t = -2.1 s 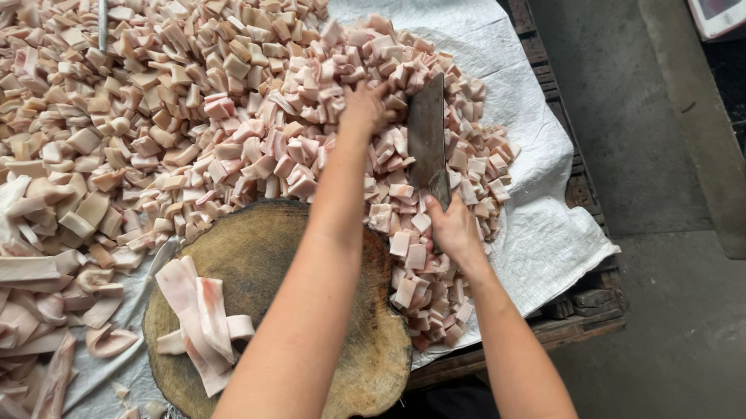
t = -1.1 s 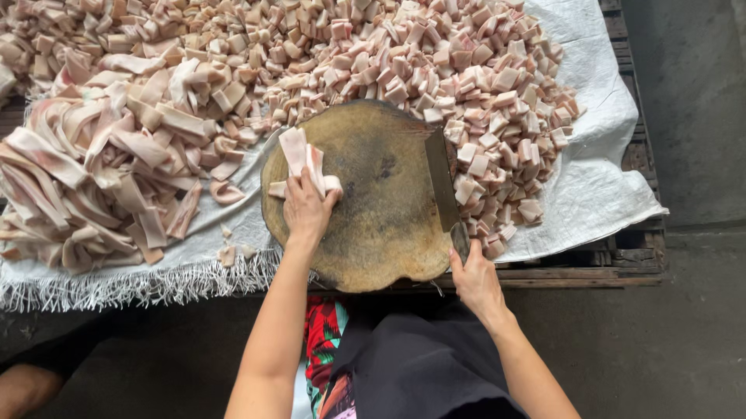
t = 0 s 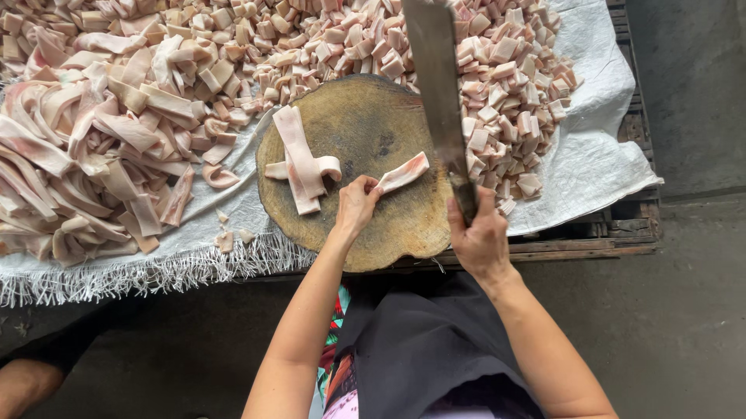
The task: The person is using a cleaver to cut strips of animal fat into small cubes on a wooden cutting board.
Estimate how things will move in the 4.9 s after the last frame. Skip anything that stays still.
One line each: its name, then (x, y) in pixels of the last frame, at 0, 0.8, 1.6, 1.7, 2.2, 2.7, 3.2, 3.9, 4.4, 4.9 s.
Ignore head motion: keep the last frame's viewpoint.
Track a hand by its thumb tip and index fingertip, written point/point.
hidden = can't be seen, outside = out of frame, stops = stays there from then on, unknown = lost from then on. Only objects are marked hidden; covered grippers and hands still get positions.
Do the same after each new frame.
cleaver: (441, 99) (402, 157) (388, 164) (380, 146) (443, 127) (460, 140) (457, 138) (447, 148) stops
short fat strip with a red patch: (402, 173) (398, 178) (393, 184) (385, 185) (388, 170) hidden hidden hidden hidden hidden
pale fat strip: (305, 169) (305, 169) (305, 169) (305, 169) (305, 169) (305, 169) (305, 169) (291, 154) (404, 133) (409, 183)
long wide fat strip: (298, 157) (298, 157) (298, 157) (298, 157) (298, 157) (298, 157) (309, 167) (295, 169) (307, 192) (305, 189)
left hand: (380, 186)/(375, 183) (383, 188)/(376, 187) (384, 191)/(378, 189) (384, 192)/(378, 189) (386, 161)/(372, 141) (435, 119)/(436, 103) (317, 131)/(314, 114) (297, 163)/(298, 157) (386, 166)/(409, 152) (319, 188)/(285, 156)
right hand: (450, 201)/(460, 200) (419, 212)/(436, 206) (411, 219)/(429, 214) (403, 203)/(420, 201) (452, 193)/(466, 191) (459, 202)/(469, 211) (461, 199)/(473, 206) (457, 209)/(471, 209) (459, 211)/(474, 211) (459, 209)/(474, 204)

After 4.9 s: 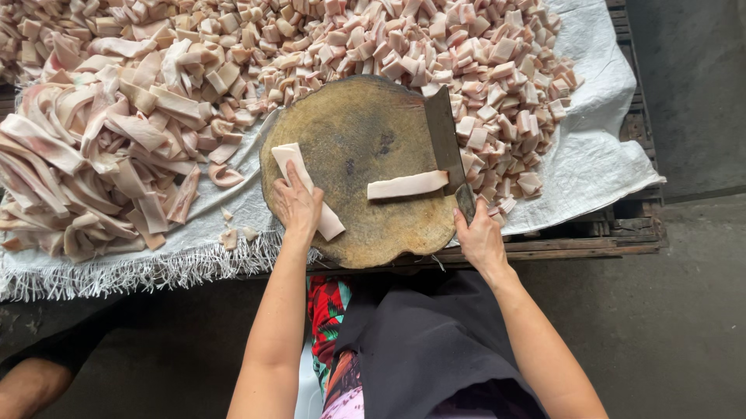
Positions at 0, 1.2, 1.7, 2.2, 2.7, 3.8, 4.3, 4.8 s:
cleaver: (446, 149) (418, 116) (432, 137) (404, 154) (391, 161) (400, 115) (401, 133) (414, 189)
pale fat strip: (407, 185) (386, 185) (381, 190) (388, 180) (386, 184) (389, 187) (379, 188) (406, 152)
long wide fat strip: (305, 192) (286, 185) (286, 185) (286, 185) (286, 185) (286, 185) (286, 185) (284, 178)
left hand: (319, 191)/(286, 160) (360, 197)/(354, 193) (364, 193)/(359, 189) (368, 188)/(364, 184) (375, 186)/(369, 183) (372, 183)/(372, 175) (356, 185)/(351, 172) (292, 191)/(274, 183)
right hand: (456, 209)/(471, 205) (439, 210)/(448, 207) (446, 195)/(454, 201) (427, 211)/(444, 206) (412, 215)/(429, 210) (424, 212)/(435, 205) (427, 213)/(439, 214) (444, 237)/(458, 233)

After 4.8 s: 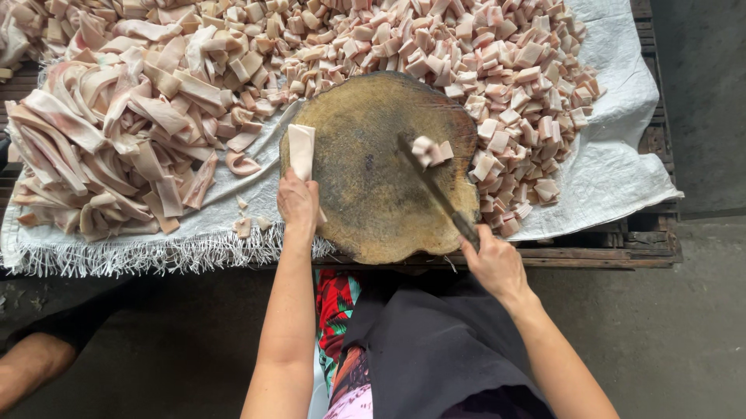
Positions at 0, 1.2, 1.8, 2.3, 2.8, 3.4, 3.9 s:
cleaver: (435, 189) (449, 122) (442, 123) (427, 159) (414, 166) (413, 165) (415, 128)
long wide fat strip: (303, 169) (393, 172) (391, 182) (400, 185) stops
left hand: (309, 182)/(291, 173) (381, 173)/(374, 170) (387, 181)/(383, 181) (394, 183)/(386, 178) (394, 181)/(381, 176) (381, 188)/(374, 180) (384, 188)/(377, 184)
right hand: (462, 240)/(476, 236) (467, 199)/(476, 202) (461, 199)/(472, 203) (449, 216)/(463, 218) (434, 224)/(452, 217) (431, 221)/(450, 215) (436, 211)/(447, 215)

